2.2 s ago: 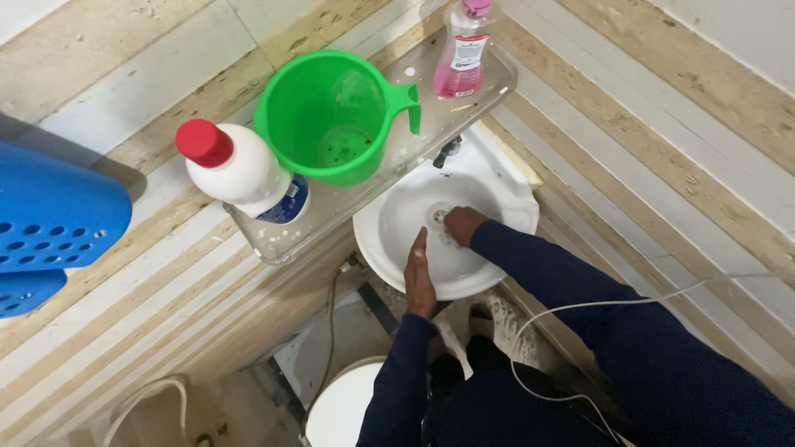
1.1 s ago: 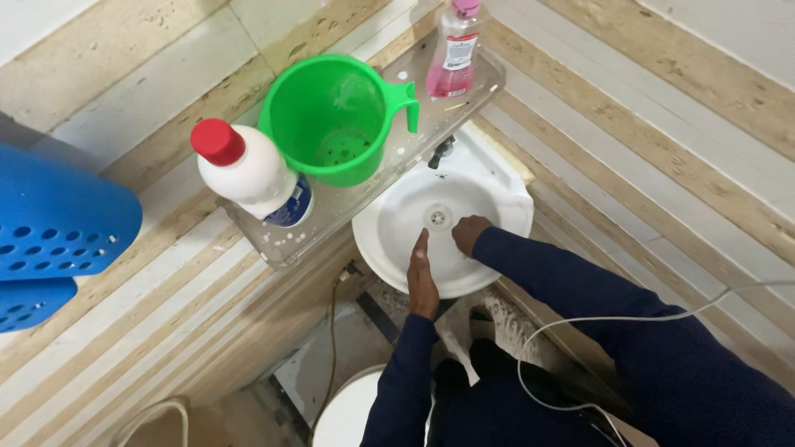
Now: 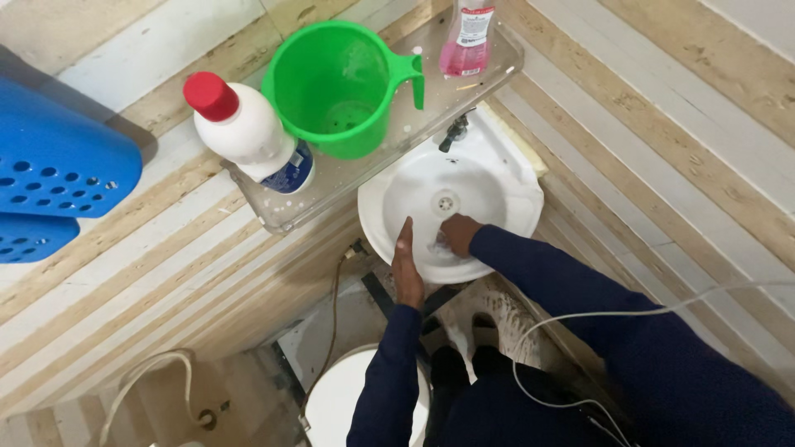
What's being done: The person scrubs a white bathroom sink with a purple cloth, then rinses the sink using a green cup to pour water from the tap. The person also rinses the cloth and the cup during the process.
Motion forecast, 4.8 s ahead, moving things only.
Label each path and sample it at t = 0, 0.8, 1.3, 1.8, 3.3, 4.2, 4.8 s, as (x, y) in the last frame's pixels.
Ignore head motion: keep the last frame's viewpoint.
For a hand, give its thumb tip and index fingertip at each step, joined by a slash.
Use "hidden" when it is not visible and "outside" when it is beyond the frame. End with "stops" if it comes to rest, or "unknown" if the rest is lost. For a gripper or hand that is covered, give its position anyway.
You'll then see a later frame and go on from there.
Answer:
purple cloth: (441, 243) (448, 247) (433, 239) (435, 246) (411, 256) (428, 263) (449, 255)
left hand: (399, 241)/(407, 219) (386, 245)/(395, 220) (388, 246)/(398, 221) (387, 248)/(397, 222) (356, 256)/(367, 226) (368, 261)/(375, 230) (391, 251)/(399, 226)
right hand: (451, 245)/(446, 241) (465, 250)/(462, 243) (442, 249)/(438, 241) (446, 253)/(437, 240) (432, 269)/(420, 260) (448, 272)/(439, 265) (446, 266)/(432, 253)

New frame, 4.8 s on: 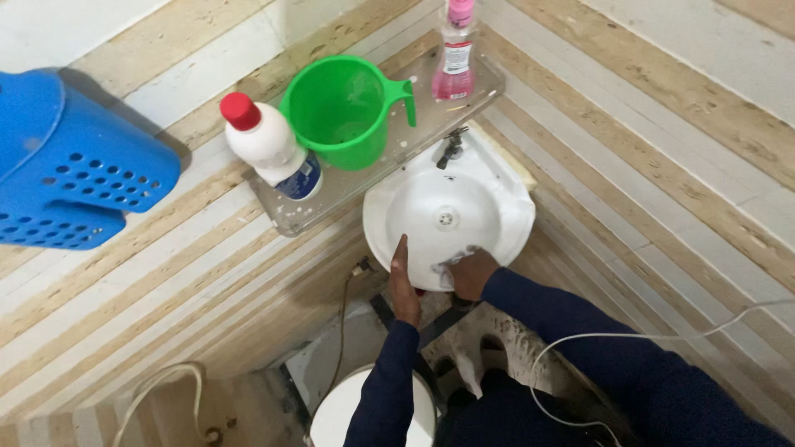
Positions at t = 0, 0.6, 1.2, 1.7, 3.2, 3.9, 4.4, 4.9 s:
purple cloth: (450, 267) (468, 257) (479, 230) (464, 263) (497, 230) (499, 218) (496, 206) (478, 182)
left hand: (393, 258)/(402, 238) (401, 262)/(412, 240) (411, 256)/(417, 235) (407, 254)/(413, 234) (418, 251)/(421, 234) (423, 252)/(426, 234) (425, 252)/(427, 235) (425, 245)/(428, 229)
right hand: (447, 277)/(434, 265) (480, 266)/(483, 263) (470, 249)/(466, 230) (474, 269)/(470, 262) (511, 246)/(506, 230) (511, 234)/(507, 223) (513, 222)/(502, 206) (495, 205)/(485, 182)

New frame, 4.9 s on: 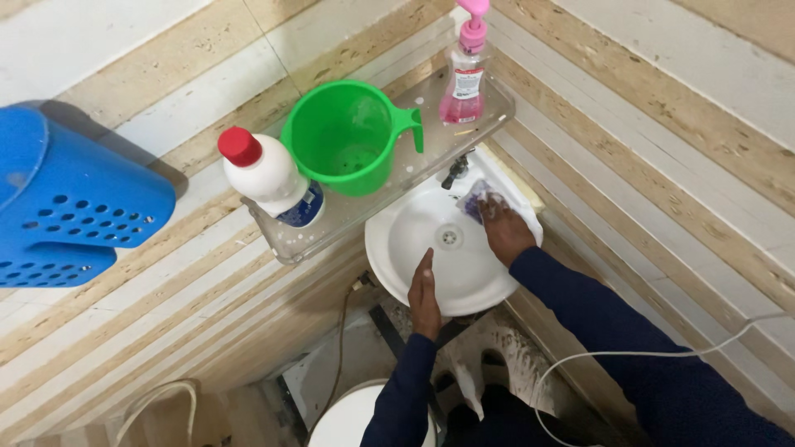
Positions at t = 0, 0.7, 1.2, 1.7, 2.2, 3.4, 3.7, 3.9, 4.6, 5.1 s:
purple cloth: (478, 201) (474, 202) (464, 198) (456, 194) (452, 195) (448, 199) (432, 210) (432, 212) (410, 221) (425, 213)
left hand: (426, 269)/(428, 251) (421, 269)/(421, 251) (419, 267)/(419, 250) (424, 268)/(424, 250) (424, 266)/(425, 249) (419, 267)/(417, 248) (416, 257)/(414, 237) (408, 251)/(406, 231) (405, 257)/(404, 238) (398, 261)/(400, 243)
right hand: (496, 224)/(486, 201) (487, 221)/(479, 201) (481, 217)/(470, 200) (461, 209)/(446, 191) (460, 214)/(443, 198) (464, 213)/(448, 200) (450, 221)/(433, 208) (453, 222)/(433, 213) (428, 225)/(408, 211) (440, 217)/(424, 203)

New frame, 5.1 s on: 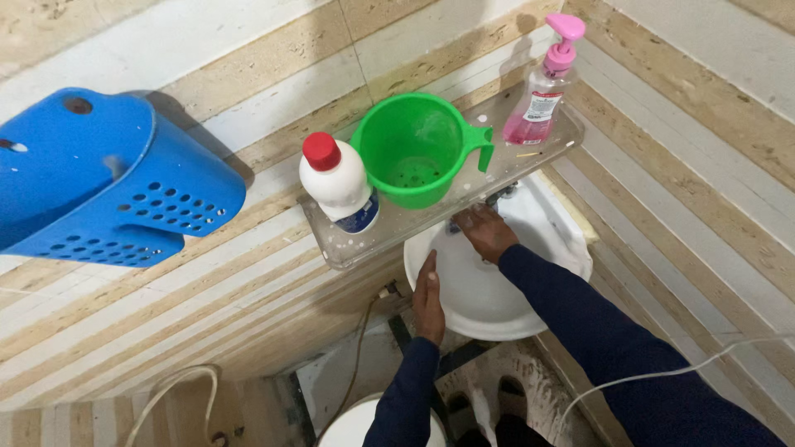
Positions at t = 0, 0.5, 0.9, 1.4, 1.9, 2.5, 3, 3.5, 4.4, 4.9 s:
purple cloth: (457, 223) (440, 234) (461, 221) (465, 222) (448, 251) (439, 274) (437, 244) (440, 268) (453, 273) (458, 251)
right hand: (471, 230)/(457, 214) (450, 234)/(436, 219) (475, 225)/(459, 208) (474, 233)/(465, 221) (457, 260)/(447, 246) (442, 292)/(439, 277) (437, 264)/(450, 230) (451, 294)/(442, 276) (445, 304)/(442, 284) (450, 282)/(453, 254)

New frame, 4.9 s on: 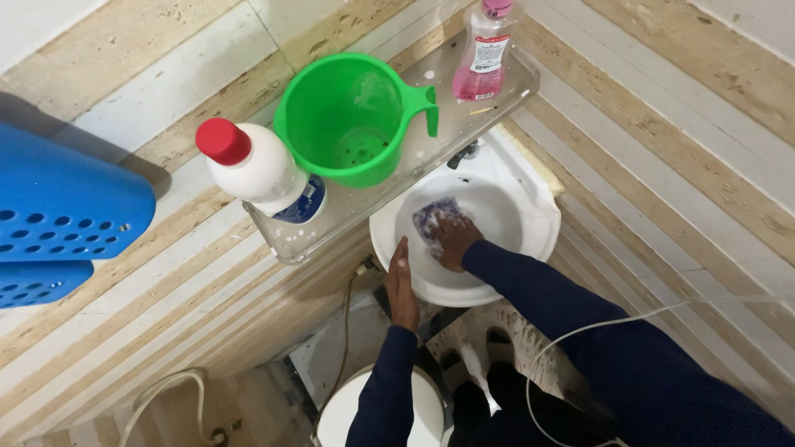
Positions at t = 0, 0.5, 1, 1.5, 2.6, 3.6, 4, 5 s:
purple cloth: (436, 219) (438, 234) (460, 254) (478, 223) (479, 248) (450, 255) (460, 242) (475, 232)
left hand: (400, 259)/(401, 239) (396, 259)/(400, 238) (407, 260)/(410, 236) (411, 261)/(416, 239) (407, 259)/(414, 236) (406, 257)/(411, 236) (417, 258)/(420, 237) (418, 264)/(419, 243)
right hand: (431, 252)/(432, 222) (440, 267)/(434, 243) (454, 278)/(454, 262) (465, 260)/(474, 228) (463, 275)/(473, 259) (466, 249)/(455, 231) (462, 253)/(464, 213) (482, 241)/(470, 219)

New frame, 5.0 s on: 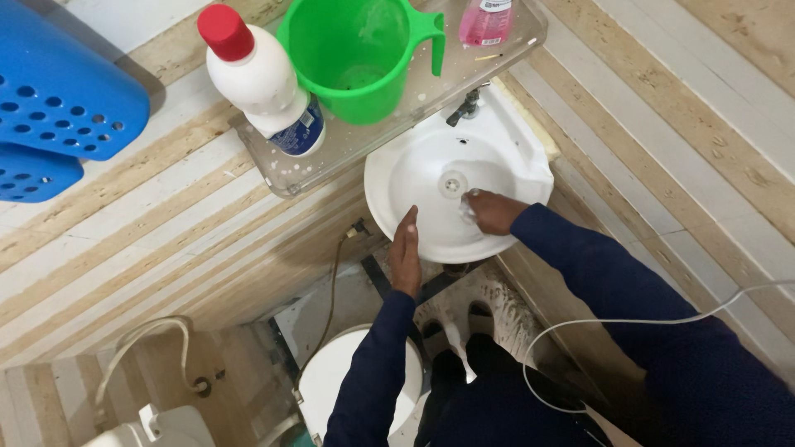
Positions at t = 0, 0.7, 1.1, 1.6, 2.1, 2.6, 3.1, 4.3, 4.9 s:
purple cloth: (468, 206) (461, 200) (457, 205) (453, 206) (450, 208) (449, 210) (473, 181) (469, 225) (470, 232)
right hand: (475, 215)/(464, 193) (465, 210)/(460, 192) (455, 225)/(454, 196) (456, 215)/(445, 203) (463, 217)/(451, 205) (452, 215)/(445, 206) (484, 192)/(462, 171) (477, 246)/(479, 242) (470, 249)/(464, 243)

